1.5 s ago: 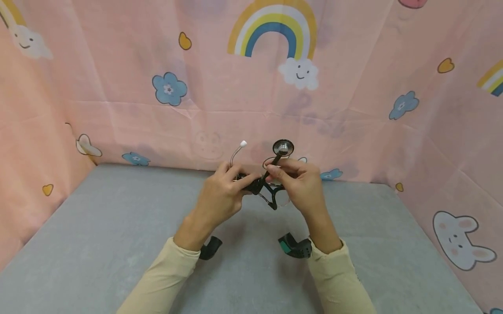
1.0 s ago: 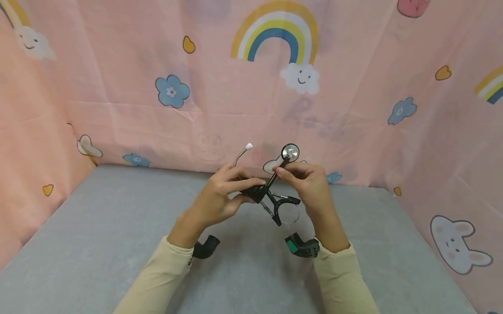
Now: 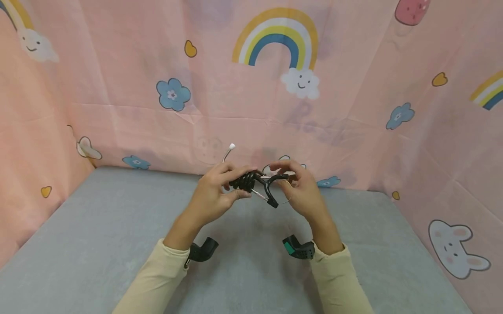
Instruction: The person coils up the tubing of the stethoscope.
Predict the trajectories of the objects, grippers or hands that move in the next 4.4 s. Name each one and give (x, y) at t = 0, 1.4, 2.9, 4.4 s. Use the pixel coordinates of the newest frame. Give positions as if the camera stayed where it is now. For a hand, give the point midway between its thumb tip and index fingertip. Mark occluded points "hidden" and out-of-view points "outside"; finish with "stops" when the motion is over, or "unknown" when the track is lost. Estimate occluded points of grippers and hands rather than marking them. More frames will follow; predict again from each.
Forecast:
black stethoscope: (248, 181) (235, 166) (236, 167) (238, 169)
left hand: (260, 181) (248, 163) (249, 166) (253, 166)
right hand: (276, 172) (259, 175) (269, 169) (263, 172)

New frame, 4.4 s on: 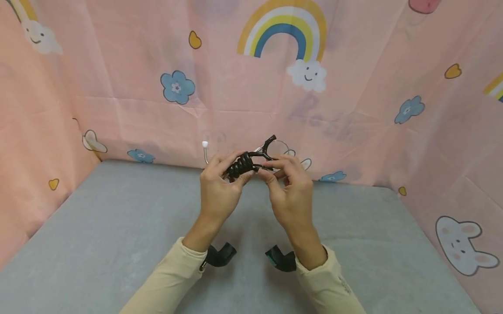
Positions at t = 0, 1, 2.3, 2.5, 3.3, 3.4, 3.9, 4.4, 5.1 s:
black stethoscope: (243, 164) (260, 175) (239, 162) (237, 161) (234, 159) (233, 159) (236, 163) (246, 171) (258, 179)
left hand: (258, 161) (274, 174) (252, 156) (251, 156) (249, 154) (250, 153) (253, 158) (259, 167) (273, 176)
right hand: (268, 168) (304, 181) (271, 170) (269, 169) (269, 169) (272, 170) (268, 171) (280, 167) (293, 185)

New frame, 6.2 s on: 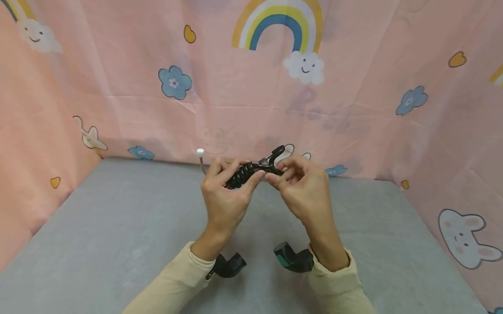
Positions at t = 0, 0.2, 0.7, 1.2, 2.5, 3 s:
right hand: (277, 174) (273, 171) (280, 173) (284, 180) (277, 159) (280, 170)

